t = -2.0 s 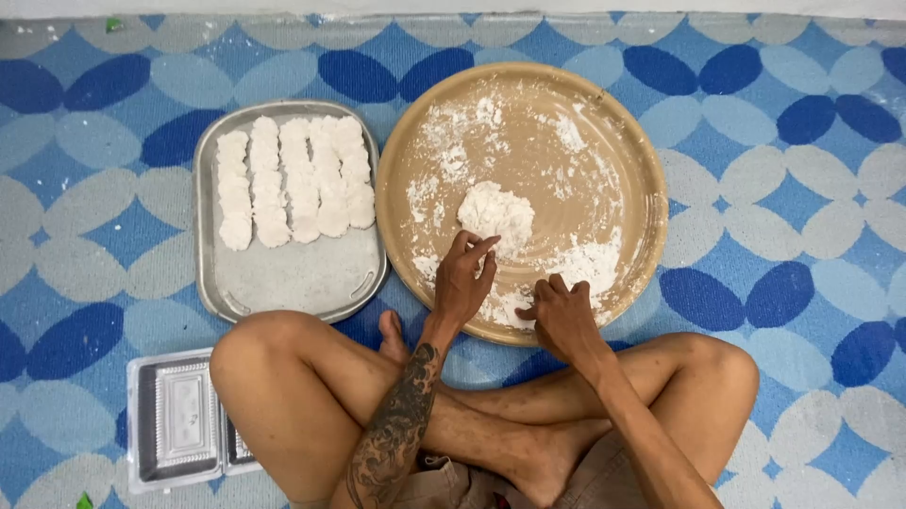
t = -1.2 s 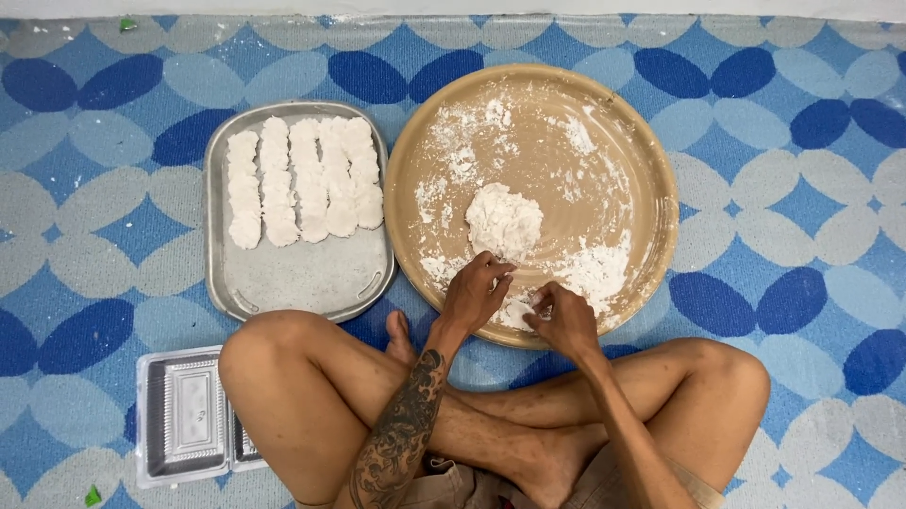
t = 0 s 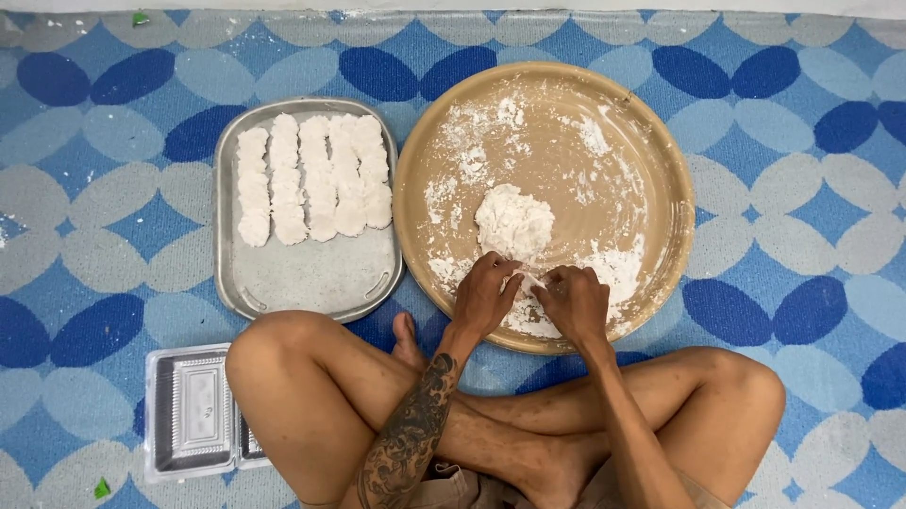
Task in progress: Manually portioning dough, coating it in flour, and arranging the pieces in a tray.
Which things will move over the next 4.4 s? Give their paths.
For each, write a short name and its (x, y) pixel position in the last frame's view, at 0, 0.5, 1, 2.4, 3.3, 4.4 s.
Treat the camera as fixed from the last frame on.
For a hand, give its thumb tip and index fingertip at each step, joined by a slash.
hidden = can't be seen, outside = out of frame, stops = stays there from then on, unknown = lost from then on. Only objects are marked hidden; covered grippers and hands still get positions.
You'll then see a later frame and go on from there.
left hand: (519, 275)/(520, 268) (531, 279)/(529, 278) (535, 279)/(529, 277) (542, 283)/(530, 284) (520, 271)/(521, 272) (543, 284)/(535, 278)
right hand: (535, 292)/(546, 285) (538, 279)/(540, 282) (541, 280)/(542, 283) (544, 277)/(547, 285) (537, 308)/(545, 302) (552, 280)/(556, 286)

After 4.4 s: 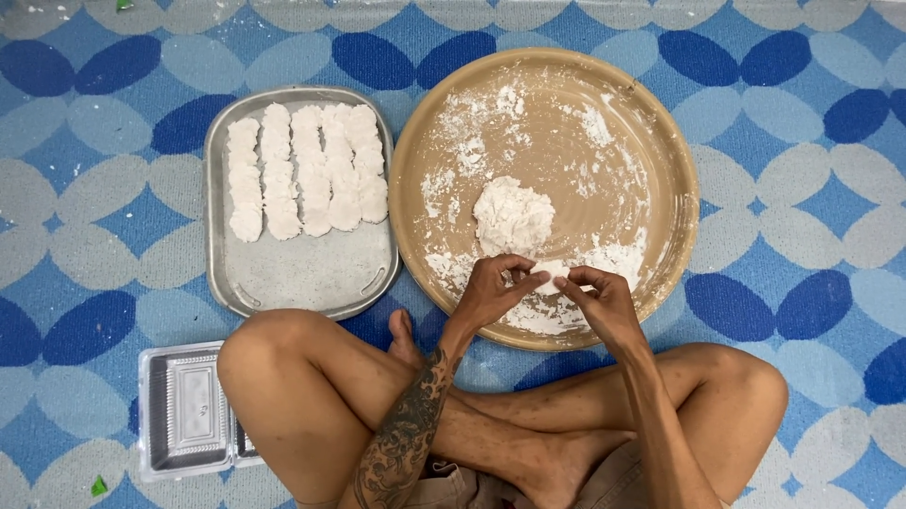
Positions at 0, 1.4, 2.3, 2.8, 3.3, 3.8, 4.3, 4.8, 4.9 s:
small flattened white dough piece: (551, 274) (535, 269) (305, 192) (252, 233) (248, 237) stops
left hand: (544, 281)/(536, 275) (539, 276)/(532, 272) (309, 202)/(299, 190) (242, 238)/(236, 233) (263, 208)/(261, 198) (476, 232)/(476, 205) (514, 256)/(518, 205) (511, 271)/(520, 226) (511, 268)/(520, 226)
right hand: (553, 278)/(557, 284) (535, 285)/(541, 289) (302, 203)/(316, 199) (265, 233)/(270, 228) (411, 185)/(409, 166) (537, 212)/(555, 203) (528, 213)/(540, 195) (539, 225)/(542, 213) (540, 223)/(542, 210)

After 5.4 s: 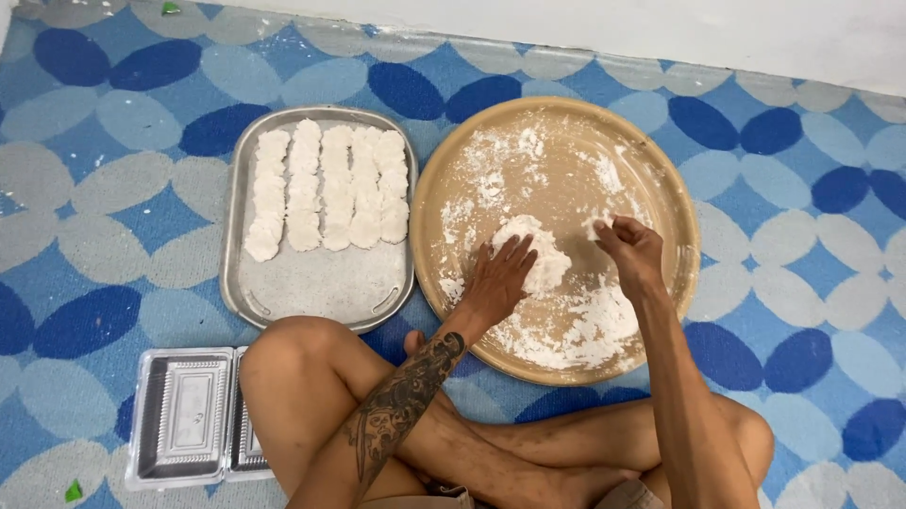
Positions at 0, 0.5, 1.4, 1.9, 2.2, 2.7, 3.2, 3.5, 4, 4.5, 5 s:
small flattened white dough piece: (602, 226) (559, 315) (549, 316) (543, 316) (542, 315) (542, 315) (541, 314) (537, 313) (536, 318) (529, 316) hidden
left hand: (520, 297)/(534, 257) (522, 284)/(527, 261) (509, 303)/(511, 278) (519, 310)/(519, 294) (521, 315)/(524, 308) (531, 316)/(526, 324) (532, 318)/(525, 322) (527, 315)/(524, 315) (521, 318)/(520, 315) (520, 318)/(523, 316) (526, 323)/(519, 325)
right hand: (597, 221)/(604, 221) (553, 325)/(562, 308) (533, 321)/(534, 322) (542, 332)/(538, 322) (536, 321)/(540, 320) (544, 330)/(544, 328) (544, 331)/(541, 325) (532, 332)/(539, 317) (529, 335)/(537, 315) (533, 328)/(528, 317) (535, 333)/(531, 332)

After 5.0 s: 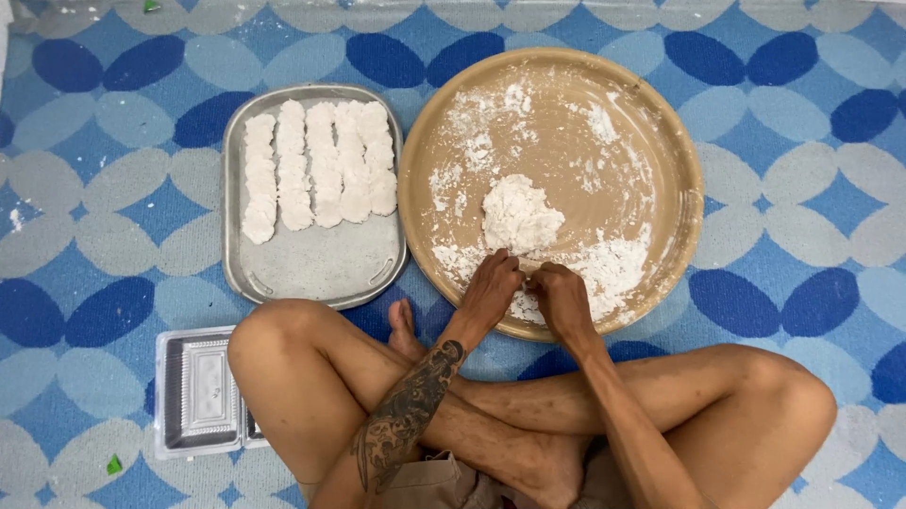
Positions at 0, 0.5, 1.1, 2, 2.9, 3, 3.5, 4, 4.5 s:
left hand: (523, 284)/(517, 288) (522, 278)/(522, 278) (496, 250)/(498, 241) (523, 278)/(521, 283) (521, 281)/(511, 289) (521, 281)/(519, 288) (516, 299)/(520, 287) (531, 297)/(530, 278) (521, 302)/(521, 294)
right hand: (531, 292)/(527, 292) (548, 286)/(541, 281) (541, 292)/(537, 281) (531, 282)/(525, 285) (537, 290)/(530, 290) (537, 289)/(533, 288) (538, 295)/(532, 290) (546, 307)/(540, 295) (541, 297)/(545, 298)

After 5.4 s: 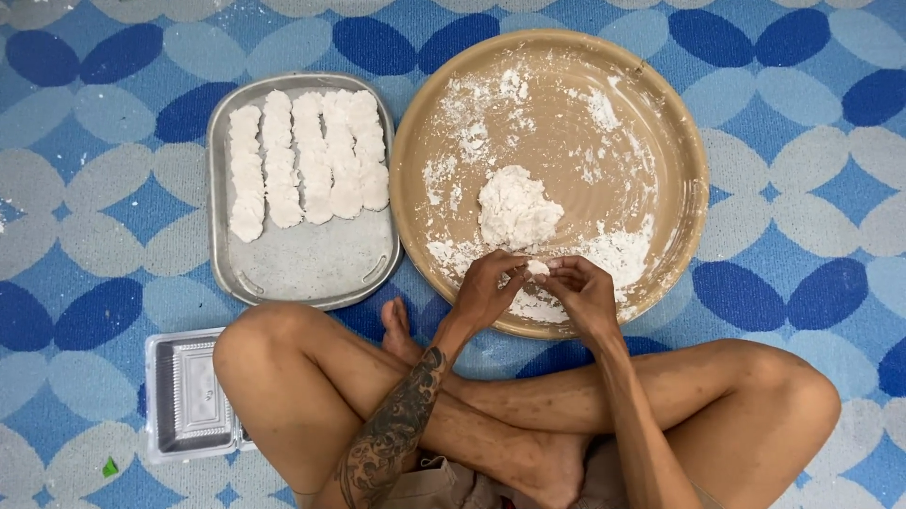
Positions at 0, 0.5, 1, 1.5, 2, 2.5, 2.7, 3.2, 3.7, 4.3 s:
small flattened white dough piece: (537, 269) (541, 266) (536, 259) (530, 256) (529, 257) (502, 271) (501, 269) (503, 270) (507, 270) (520, 251)
left hand: (525, 278)/(532, 262) (534, 272)/(538, 259) (532, 260)/(532, 254) (533, 258)/(529, 250) (529, 258)/(525, 251) (461, 214)/(465, 211) (472, 218)/(473, 212) (471, 220)/(471, 211) (506, 259)/(503, 253) (521, 251)/(516, 252)
right hand: (534, 277)/(548, 267) (537, 276)/(547, 267) (536, 267)/(538, 264) (530, 262)/(530, 267) (526, 269)/(528, 269) (511, 270)/(523, 261) (503, 280)/(510, 264) (514, 285)/(516, 268) (506, 285)/(522, 267) (513, 259)/(521, 256)

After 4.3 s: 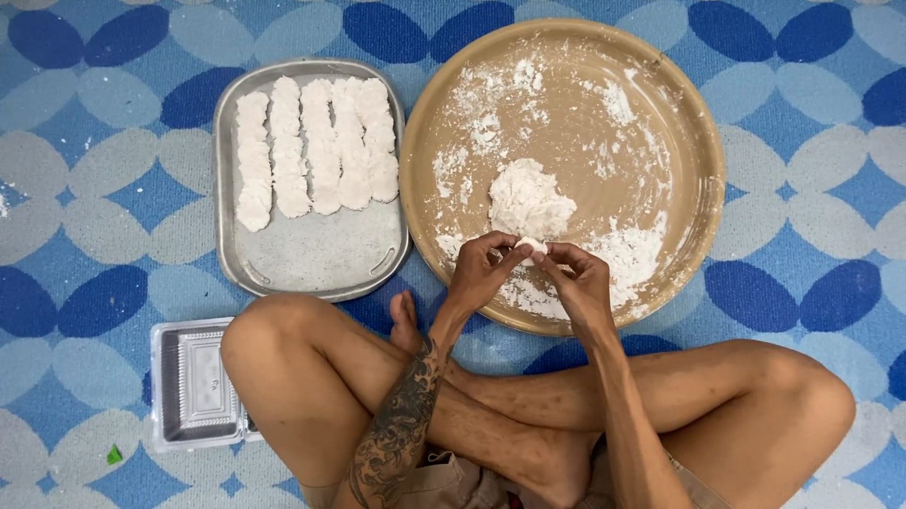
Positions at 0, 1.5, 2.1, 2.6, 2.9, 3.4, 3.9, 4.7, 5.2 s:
small flattened white dough piece: (531, 247) (540, 250) (539, 268) (541, 264) (541, 257) (536, 258) (534, 249) (528, 238) (527, 232)
left hand: (532, 247)/(526, 248) (538, 253)/(534, 253) (546, 257)/(551, 235) (542, 259)/(541, 251) (539, 254)/(534, 250) (542, 254)/(537, 250) (533, 251)/(528, 249) (534, 242)/(524, 242) (526, 240)/(518, 241)
right hand: (524, 255)/(532, 252) (536, 262)/(542, 262) (535, 282)/(543, 278) (544, 276)/(547, 272) (541, 270)/(545, 266) (541, 264)/(542, 261) (536, 262)/(538, 261) (535, 245)/(537, 244) (533, 242)/(533, 241)

